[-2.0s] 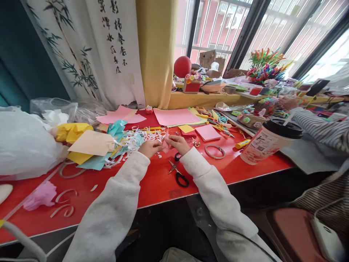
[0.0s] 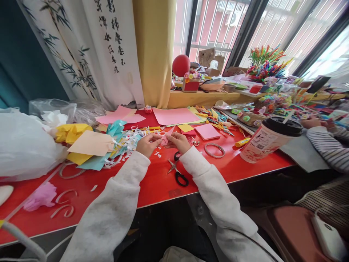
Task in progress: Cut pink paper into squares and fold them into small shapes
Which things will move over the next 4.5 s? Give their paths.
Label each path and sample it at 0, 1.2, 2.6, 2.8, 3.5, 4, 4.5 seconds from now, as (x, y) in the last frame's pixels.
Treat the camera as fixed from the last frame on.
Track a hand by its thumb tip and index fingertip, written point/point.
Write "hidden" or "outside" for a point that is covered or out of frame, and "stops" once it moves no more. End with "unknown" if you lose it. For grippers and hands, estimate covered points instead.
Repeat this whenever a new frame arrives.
pink paper petal: (166, 138) (165, 138) (161, 145) (161, 146) (161, 144) stops
right hand: (165, 134)/(169, 139) (163, 139)/(164, 141) (159, 149)/(162, 149) (159, 149)/(162, 151) (161, 147)/(159, 145) (160, 146)/(159, 142) (162, 145)/(165, 141)

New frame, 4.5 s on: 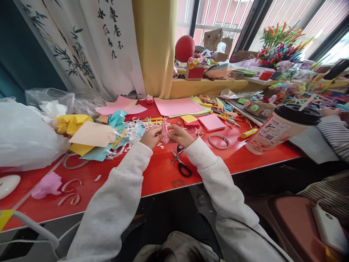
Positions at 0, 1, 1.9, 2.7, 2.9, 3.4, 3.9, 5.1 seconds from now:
pink paper petal: (165, 132) (167, 129) (167, 132) (163, 139) (162, 140) (165, 142) (169, 125) (165, 134)
left hand: (167, 134)/(168, 127) (168, 132)/(167, 129) (168, 135)/(164, 137) (166, 130)/(163, 133) (164, 129)/(161, 132) (164, 133)/(162, 133) (161, 128)/(159, 129) (169, 132)/(164, 133)
right hand: (164, 135)/(168, 131) (166, 133)/(168, 132) (165, 131)/(169, 133) (160, 140)/(168, 142) (159, 143)/(167, 145) (160, 146)/(165, 147) (174, 121)/(176, 121) (163, 139)/(168, 142)

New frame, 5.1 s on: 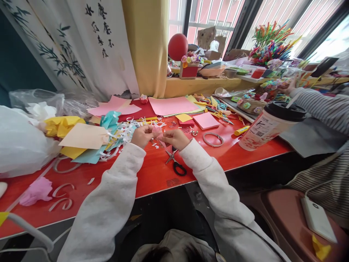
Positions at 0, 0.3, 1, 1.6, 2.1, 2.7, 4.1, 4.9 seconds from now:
pink paper petal: (158, 135) (232, 134) (243, 126) (232, 128) (204, 126) (194, 130) (190, 134) (189, 137)
thin white tape roll: (213, 139) (215, 139) (216, 137) (202, 138) (191, 149) (188, 155) (188, 156) (184, 160)
left hand: (163, 133)/(157, 134) (191, 139)/(193, 138) (217, 129)/(220, 127) (207, 140)/(203, 138) (192, 130)/(180, 120) (197, 135)/(183, 112) (193, 136)/(184, 123) (189, 133)/(188, 133)
right hand: (156, 140)/(161, 143) (231, 140)/(229, 144) (239, 131)/(236, 133) (224, 133)/(221, 136) (204, 133)/(201, 135) (194, 138)/(193, 141) (191, 143)/(189, 147) (191, 144)/(190, 149)

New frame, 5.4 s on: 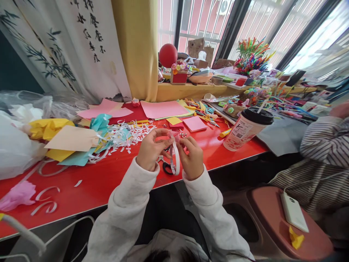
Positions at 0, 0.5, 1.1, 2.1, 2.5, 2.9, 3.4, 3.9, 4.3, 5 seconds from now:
pink paper petal: (173, 136) (172, 137) (171, 139) (161, 133) (159, 132) (160, 132) (159, 132) (156, 134) (148, 127) (144, 125)
thin white tape roll: (174, 157) (174, 161) (171, 162) (163, 151) (165, 150) (166, 152) (163, 152) (156, 151) (152, 145) (163, 137)
left hand: (177, 139)/(169, 132) (176, 139)/(171, 136) (172, 132)/(171, 135) (161, 125)/(161, 128) (159, 125)/(162, 131) (162, 134)/(161, 133) (160, 133)/(161, 134) (159, 130)/(156, 136) (151, 123)/(150, 129) (143, 118)/(145, 121)
right hand: (177, 143)/(176, 146) (177, 144)/(175, 148) (172, 145)/(172, 146) (163, 137)/(162, 138) (163, 136)/(163, 137) (162, 138)/(162, 139) (162, 138)/(161, 139) (161, 138)/(162, 138) (162, 144)/(163, 150) (163, 137)/(170, 141)

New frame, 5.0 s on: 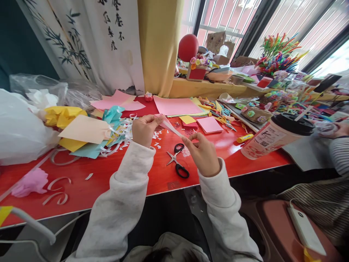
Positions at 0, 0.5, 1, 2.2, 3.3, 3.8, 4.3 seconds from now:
pink paper petal: (163, 122) (164, 122) (168, 124) (177, 146) (178, 157) (176, 156) (176, 152)
thin white tape roll: (183, 137) (182, 139) (184, 139) (211, 127) (198, 128) (193, 127) (192, 134)
left hand: (163, 115)/(164, 118) (165, 115)/(165, 118) (168, 116)/(170, 123) (186, 138)/(189, 135) (190, 147)/(189, 149) (188, 143)/(188, 144) (186, 138)/(186, 136)
right hand: (183, 137)/(189, 143) (181, 140)/(184, 131) (185, 142)/(183, 139) (198, 137)/(208, 116) (188, 138)/(184, 126) (187, 139)/(179, 134) (182, 139)/(180, 137)

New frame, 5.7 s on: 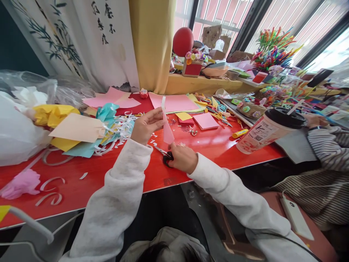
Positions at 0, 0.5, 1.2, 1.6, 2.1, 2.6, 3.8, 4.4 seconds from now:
pink paper petal: (167, 132) (171, 136) (180, 143) (181, 145) (181, 145) (182, 146) (177, 142) (183, 150)
thin white tape roll: (164, 106) (170, 102) (175, 119) (175, 121) (175, 122) (175, 121) (166, 117) (174, 127)
black-handled scissors: (166, 155) (201, 162) (189, 149) (188, 149) (187, 149) (188, 149) (192, 148) (186, 152)
left hand: (167, 121)/(165, 108) (171, 126)/(168, 112) (181, 134)/(179, 119) (181, 135)/(179, 121) (182, 136)/(180, 122) (183, 136)/(180, 121) (177, 132)/(175, 115) (184, 140)/(181, 124)
right hand: (170, 160)/(170, 150) (206, 174)/(191, 154) (187, 154)/(184, 157) (186, 152)/(187, 159) (184, 152)/(188, 159) (183, 152)/(187, 158) (195, 148)/(185, 143) (185, 151)/(186, 158)

